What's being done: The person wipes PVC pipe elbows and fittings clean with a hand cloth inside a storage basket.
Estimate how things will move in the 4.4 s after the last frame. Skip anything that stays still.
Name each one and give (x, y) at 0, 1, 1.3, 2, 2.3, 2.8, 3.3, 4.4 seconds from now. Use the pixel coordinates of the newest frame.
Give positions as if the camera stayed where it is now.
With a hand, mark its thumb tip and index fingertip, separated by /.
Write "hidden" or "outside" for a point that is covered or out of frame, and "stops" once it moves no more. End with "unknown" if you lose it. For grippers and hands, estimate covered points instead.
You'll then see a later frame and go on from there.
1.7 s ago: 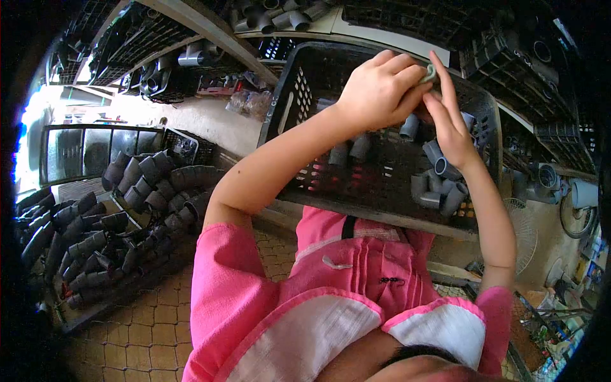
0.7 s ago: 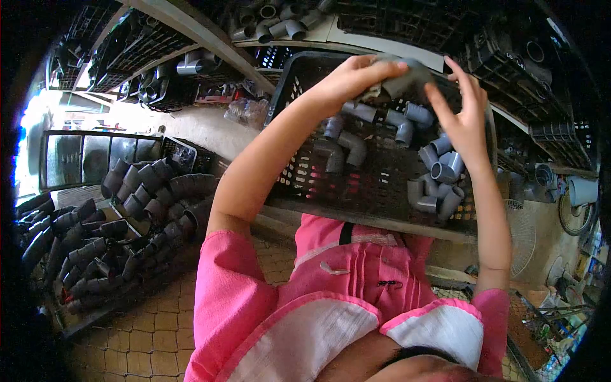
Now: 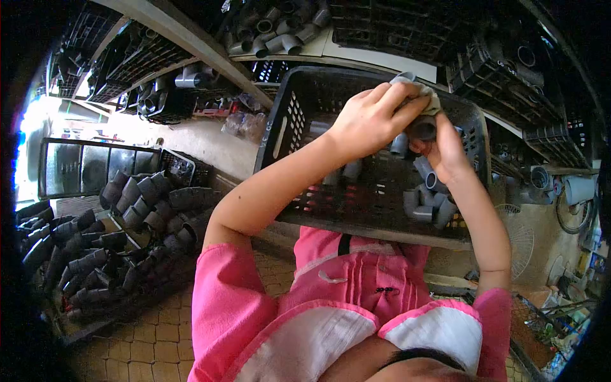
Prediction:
gray-green wiping cloth: (424, 97) (387, 87) (409, 85) (391, 105) (382, 111) (385, 99) (380, 88) (394, 85)
gray PVC elbow: (420, 113) (411, 92) (431, 93) (432, 94) (428, 101) (424, 97) (426, 100) (437, 96)
left hand: (402, 117)/(428, 98) (389, 87)/(381, 73) (407, 108)/(413, 79) (393, 106)/(406, 95) (389, 101)/(401, 96) (393, 104)/(391, 86) (393, 92)/(390, 83) (393, 97)/(391, 75)
right hand: (432, 101)/(410, 107) (428, 102)/(420, 88) (442, 98)/(436, 85) (430, 111)/(436, 78) (438, 114)/(423, 92) (433, 115)/(426, 84) (438, 114)/(429, 86) (427, 107)/(434, 80)

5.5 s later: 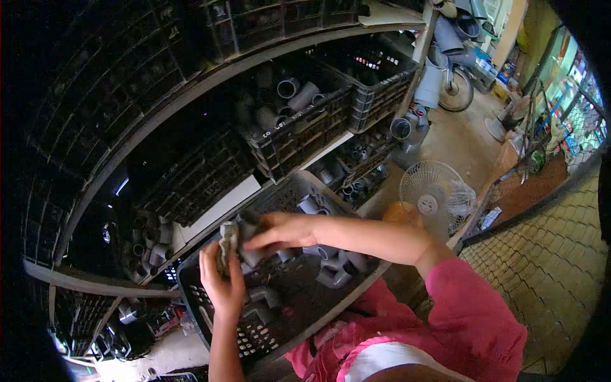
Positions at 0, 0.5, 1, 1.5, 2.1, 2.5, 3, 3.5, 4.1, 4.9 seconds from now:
gray-green wiping cloth: (227, 244) hidden hidden hidden hidden hidden hidden hidden hidden (220, 234)
gray PVC elbow: (248, 235) (236, 223) (242, 237) (230, 239) (229, 237) (124, 241) (128, 231) (125, 233) hidden hidden
gray PVC elbow: (266, 235) (266, 235) (266, 235) (266, 235) (266, 235) (266, 235) (266, 235) (266, 235) (264, 235) (253, 236)
left hand: (228, 257)/(218, 242) (230, 257)/(213, 238) (240, 264)/(217, 237) (220, 262)/(210, 242) (216, 264)/(213, 260) (122, 245)/(120, 252) (121, 224)/(119, 233) (126, 233)/(120, 238) (124, 249)/(122, 257) (222, 242)/(212, 226)
right hand: (247, 248)/(237, 239) (238, 235)/(232, 209) (248, 250)/(236, 229) (245, 251)/(230, 224) (246, 245)/(238, 228) (281, 276)/(269, 258) (290, 270)/(280, 255) (294, 266)/(281, 252) (279, 254)/(267, 242) (255, 221)/(256, 215)

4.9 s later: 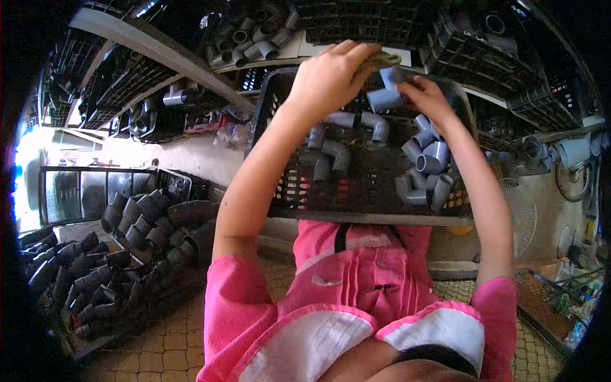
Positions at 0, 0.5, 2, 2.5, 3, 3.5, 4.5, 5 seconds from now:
gray-green wiping cloth: (379, 61) (409, 89) (391, 74) (391, 83) (383, 74) (392, 91) (382, 83) (389, 90)
gray PVC elbow: (390, 93) (413, 85) (409, 96) (402, 74) (396, 104) (405, 86) (389, 114) (404, 91)
left hand: (375, 69)/(375, 49) (392, 98)/(405, 82) (375, 92)/(381, 73) (373, 99)/(378, 79) (370, 92)/(374, 73) (377, 103)/(378, 87) (367, 99)/(382, 80) (368, 108)/(388, 81)
right hand: (398, 84)/(398, 82) (421, 69)/(404, 74) (412, 76)/(401, 71) (415, 68)/(407, 62) (406, 66)/(384, 70) (407, 69)/(398, 71) (401, 69)/(371, 88) (416, 63)/(387, 72)

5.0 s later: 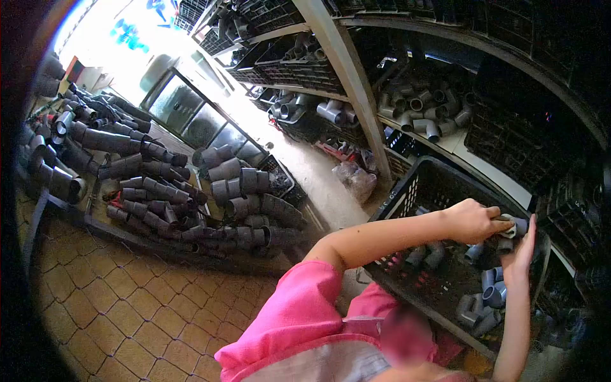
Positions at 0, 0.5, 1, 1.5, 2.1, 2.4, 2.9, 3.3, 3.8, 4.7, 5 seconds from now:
gray-green wiping cloth: (507, 228) (506, 214) (516, 225) (513, 232) (513, 244) (511, 252) (507, 241) (514, 215) (514, 209) (514, 216) (508, 221)
gray PVC elbow: (513, 230) (498, 232) (522, 233) (517, 220) (513, 226) (512, 229) (511, 217) (506, 236) (508, 233) (520, 225) (526, 225)
left hand: (486, 234)/(510, 221) (491, 223)/(508, 209) (499, 242)/(518, 217) (498, 241)/(519, 231) (499, 267)/(522, 240) (492, 260)/(520, 248) (494, 259)/(517, 236) (503, 231)/(516, 209) (498, 225)/(518, 210) (497, 230)/(518, 216) (495, 234)/(514, 223)
right hand: (534, 215)/(511, 211) (537, 218)/(514, 208) (545, 220)/(526, 215) (536, 215)/(516, 210) (526, 219)/(514, 208) (529, 219)/(513, 212) (528, 219)/(511, 216) (524, 221)/(509, 212) (526, 216)/(513, 207) (537, 214)/(522, 211) (542, 215)/(528, 205)

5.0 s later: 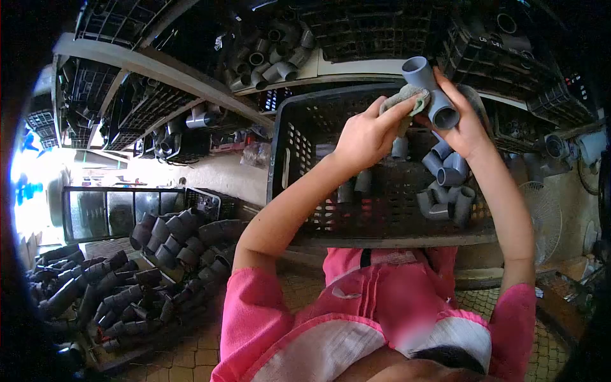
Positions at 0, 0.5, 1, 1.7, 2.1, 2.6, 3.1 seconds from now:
gray-green wiping cloth: (406, 101) (404, 97) (409, 100) (432, 125) (410, 97) (438, 130) (414, 96)
gray PVC elbow: (431, 93) (416, 111) (419, 119) (420, 96) (421, 125) (426, 99) (429, 124)
left hand: (400, 124)/(414, 99) (393, 116)/(418, 92) (393, 115)/(425, 100) (418, 142)/(447, 128) (401, 119)/(423, 94) (421, 149)/(450, 133) (407, 118)/(425, 93)
right hand: (443, 72)/(420, 72) (424, 90)/(407, 94) (431, 78)/(403, 111) (440, 74)/(407, 87) (432, 84)/(409, 92) (445, 77)/(415, 86) (439, 82)/(415, 91)

